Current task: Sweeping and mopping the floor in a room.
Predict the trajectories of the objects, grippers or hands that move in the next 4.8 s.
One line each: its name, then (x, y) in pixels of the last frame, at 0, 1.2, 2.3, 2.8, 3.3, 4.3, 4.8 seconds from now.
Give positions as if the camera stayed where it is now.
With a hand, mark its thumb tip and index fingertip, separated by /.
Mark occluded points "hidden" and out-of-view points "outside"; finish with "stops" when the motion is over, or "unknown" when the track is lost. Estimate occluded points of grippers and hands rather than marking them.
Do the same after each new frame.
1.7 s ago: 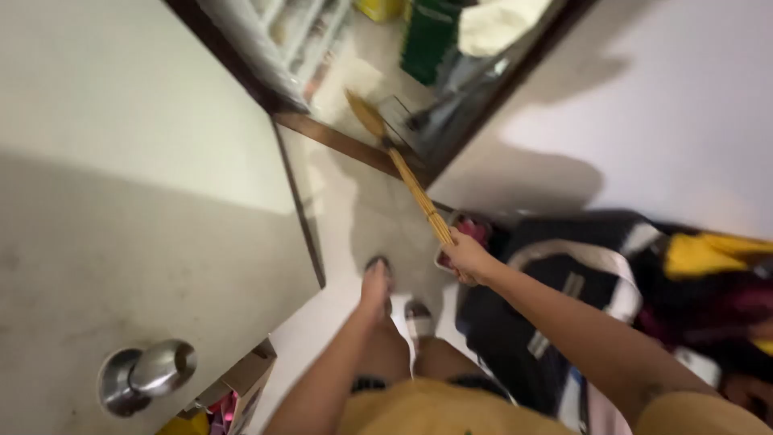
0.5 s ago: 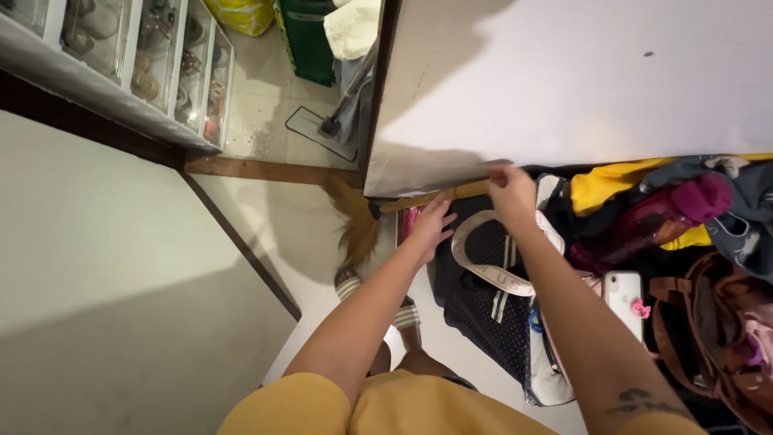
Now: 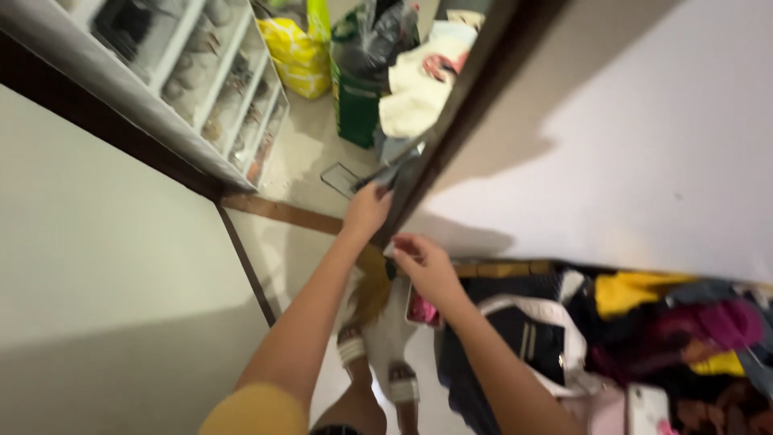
flat spray mop with white grip: (391, 168) (306, 101) (396, 365) outside outside outside outside
left hand: (391, 193)/(384, 189) (325, 107)/(318, 105) outside outside outside outside outside
right hand: (397, 253)/(394, 241) (396, 264)/(390, 255) outside unknown

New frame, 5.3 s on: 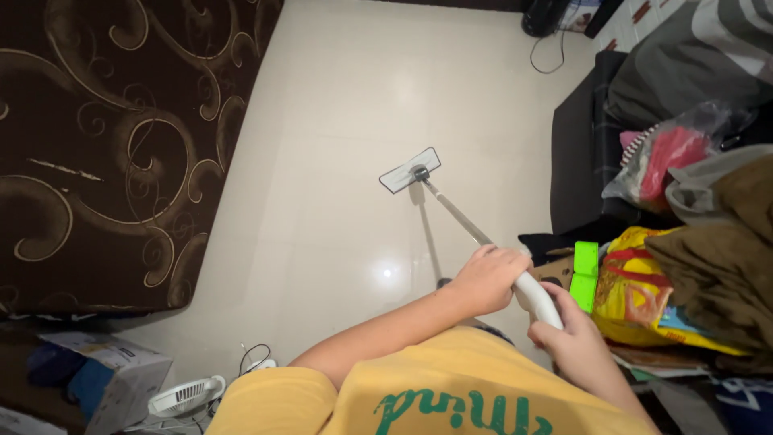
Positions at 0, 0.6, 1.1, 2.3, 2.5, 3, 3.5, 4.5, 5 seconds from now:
flat spray mop with white grip: (471, 228) (467, 236) (475, 238) (494, 230) (491, 230) (486, 238) (474, 256) (486, 226) (485, 219)
left hand: (507, 284)/(525, 273) (494, 288)/(514, 280) (512, 296)/(521, 285) (510, 274)/(512, 251) (509, 273)/(510, 251) (513, 275)/(505, 263) (507, 292)/(500, 283) (496, 282)/(489, 272) (498, 276)/(491, 267)
right hand: (531, 330)/(533, 289) (517, 332)/(528, 301) (534, 340)/(539, 317) (539, 298)/(536, 298) (534, 299)/(534, 299) (527, 318)/(526, 307) (527, 375)/(530, 355) (535, 300)/(531, 297) (524, 282)/(514, 276)

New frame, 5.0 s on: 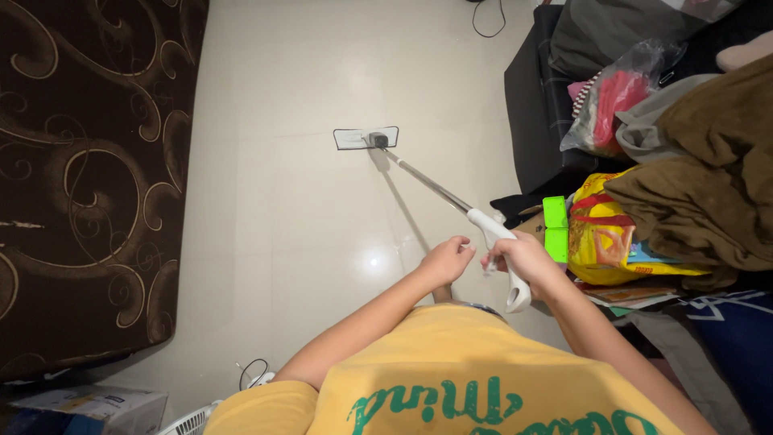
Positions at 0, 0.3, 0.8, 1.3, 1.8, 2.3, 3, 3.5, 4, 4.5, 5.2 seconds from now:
flat spray mop with white grip: (448, 196) (453, 198) (454, 197) (450, 199) (452, 197) (402, 79) (433, 74) (389, 12) outside outside outside
left hand: (472, 248)/(465, 241) (474, 249)/(466, 242) (476, 247)/(467, 240) (476, 246)/(469, 240) (464, 245)/(456, 240) (416, 194)/(411, 193) (408, 109)/(404, 116) (423, 60)/(420, 61) (354, 19)/(355, 27) (329, 4)/(332, 14) (318, 12)/(321, 21)
right hand: (496, 251)/(486, 246) (504, 250)/(497, 245) (503, 253)/(497, 248) (500, 256)/(492, 250) (507, 263)/(507, 252) (444, 115)/(454, 110) (504, 116)/(507, 101) (437, 46)/(439, 41) outside (376, 6)/(385, 4) outside

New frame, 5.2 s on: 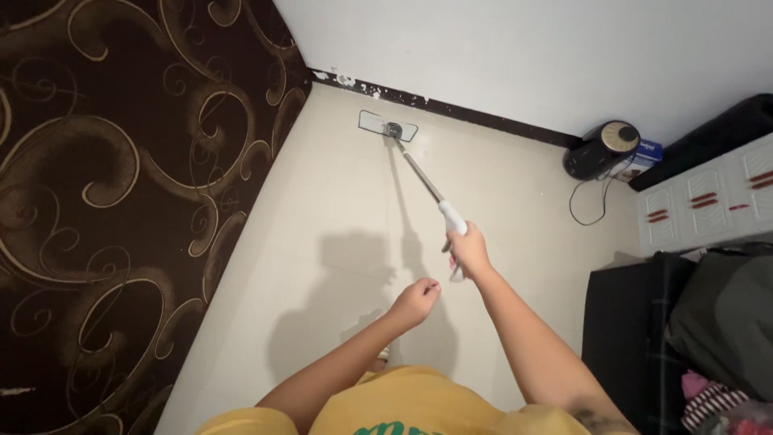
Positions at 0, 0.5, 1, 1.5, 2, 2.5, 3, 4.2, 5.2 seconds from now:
flat spray mop with white grip: (431, 188) (443, 275) (380, 203) (397, 326) (401, 422) (330, 356) outside outside outside
left hand: (438, 289)/(435, 286) (468, 291)/(460, 282) (418, 298)/(410, 291) (431, 339)/(419, 329) (422, 383)/(410, 358) outside/(367, 430) outside outside outside
right hand: (451, 233)/(455, 231) (531, 371)/(533, 353) (417, 241)/(415, 227) (470, 388)/(452, 351) outside (385, 384)/(383, 363) outside outside outside

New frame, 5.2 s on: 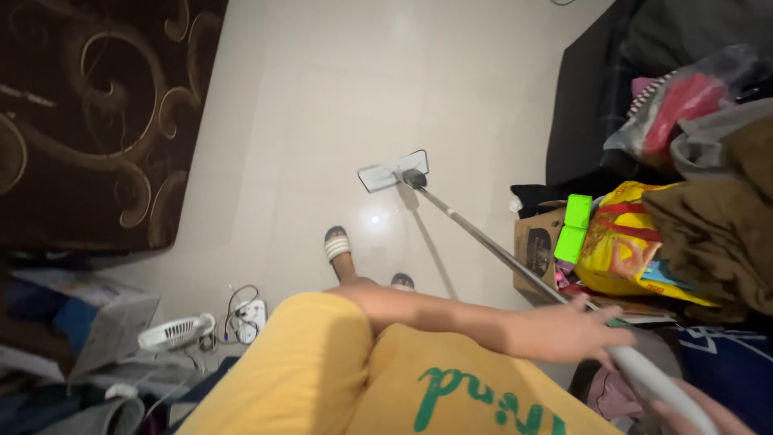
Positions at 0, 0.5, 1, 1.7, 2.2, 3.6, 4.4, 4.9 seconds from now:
flat spray mop with white grip: (513, 263) (385, 110) (348, 72) outside outside outside outside outside
left hand: (607, 370)/(625, 348) (408, 194)/(405, 155) (325, 150)/(315, 128) (321, 38)/(316, 28) (314, 32)/(305, 30) (306, 0)/(309, 2) (375, 16)/(379, 18) outside
right hand: (662, 401)/(669, 383) (414, 164)/(426, 150) (387, 132)/(393, 137) outside outside outside outside outside

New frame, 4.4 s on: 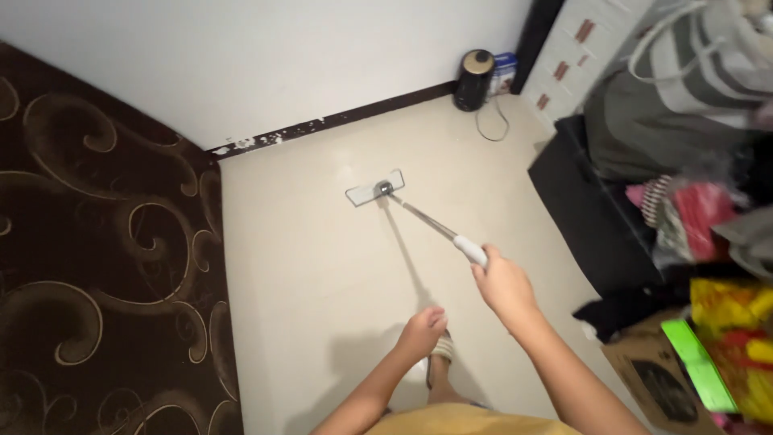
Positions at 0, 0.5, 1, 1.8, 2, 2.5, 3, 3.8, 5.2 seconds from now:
flat spray mop with white grip: (437, 226) (409, 146) (461, 193) (423, 188) (405, 171) (330, 124) (319, 137) (335, 147) (356, 149)
left hand: (444, 320)/(441, 311) (413, 285)/(408, 282) (445, 253)/(440, 252) (424, 263)/(420, 262) (425, 235)/(415, 222) (357, 148)/(350, 122) (345, 163)/(350, 154) (374, 183)/(374, 171) (391, 182)/(393, 171)
right hand: (475, 267)/(485, 252) (428, 174)/(432, 166) (507, 237)/(507, 221) (465, 231)/(459, 210) (442, 206)/(439, 192) (355, 141)/(356, 134) (340, 158)/(341, 149) (363, 176)/(371, 163) (385, 178)/(399, 168)

